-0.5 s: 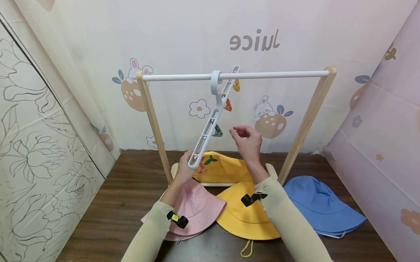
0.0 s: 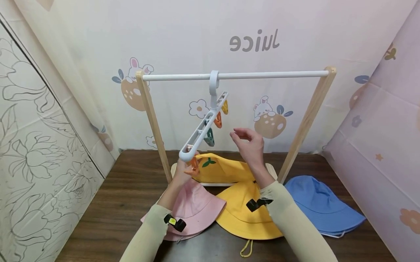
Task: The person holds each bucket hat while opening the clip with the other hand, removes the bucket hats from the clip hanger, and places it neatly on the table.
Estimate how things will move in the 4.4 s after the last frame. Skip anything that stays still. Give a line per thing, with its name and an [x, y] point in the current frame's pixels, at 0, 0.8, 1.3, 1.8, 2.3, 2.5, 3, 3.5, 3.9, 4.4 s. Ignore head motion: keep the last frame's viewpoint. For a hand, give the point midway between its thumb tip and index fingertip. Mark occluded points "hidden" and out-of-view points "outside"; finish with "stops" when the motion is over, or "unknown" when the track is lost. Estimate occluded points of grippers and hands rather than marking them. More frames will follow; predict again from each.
yellow bucket hat with green sprout: [222, 169] [224, 173] [222, 174] [221, 173] [221, 173] [221, 174] [219, 182] [213, 189] [207, 191] [197, 198]
left hand: [205, 159] [198, 158] [197, 160] [194, 159] [197, 157] [198, 157] [198, 163] [192, 171] [186, 173] [176, 177]
right hand: [239, 132] [247, 143] [253, 146] [259, 148] [262, 147] [262, 148] [264, 149] [267, 154] [269, 158] [273, 161]

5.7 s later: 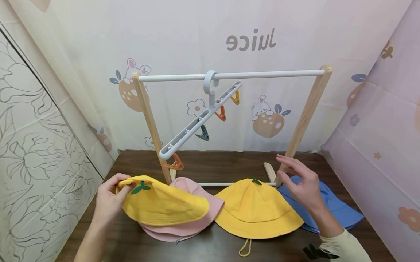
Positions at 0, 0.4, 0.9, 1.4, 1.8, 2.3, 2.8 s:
yellow bucket hat with green sprout: [162, 202] [150, 205] [139, 207] [126, 213] [122, 218] [129, 219] hidden
left hand: [139, 183] [129, 184] [116, 186] [104, 192] [104, 197] [114, 197] unknown
right hand: [285, 167] [289, 168] [297, 169] [306, 169] [311, 170] [312, 170] unknown

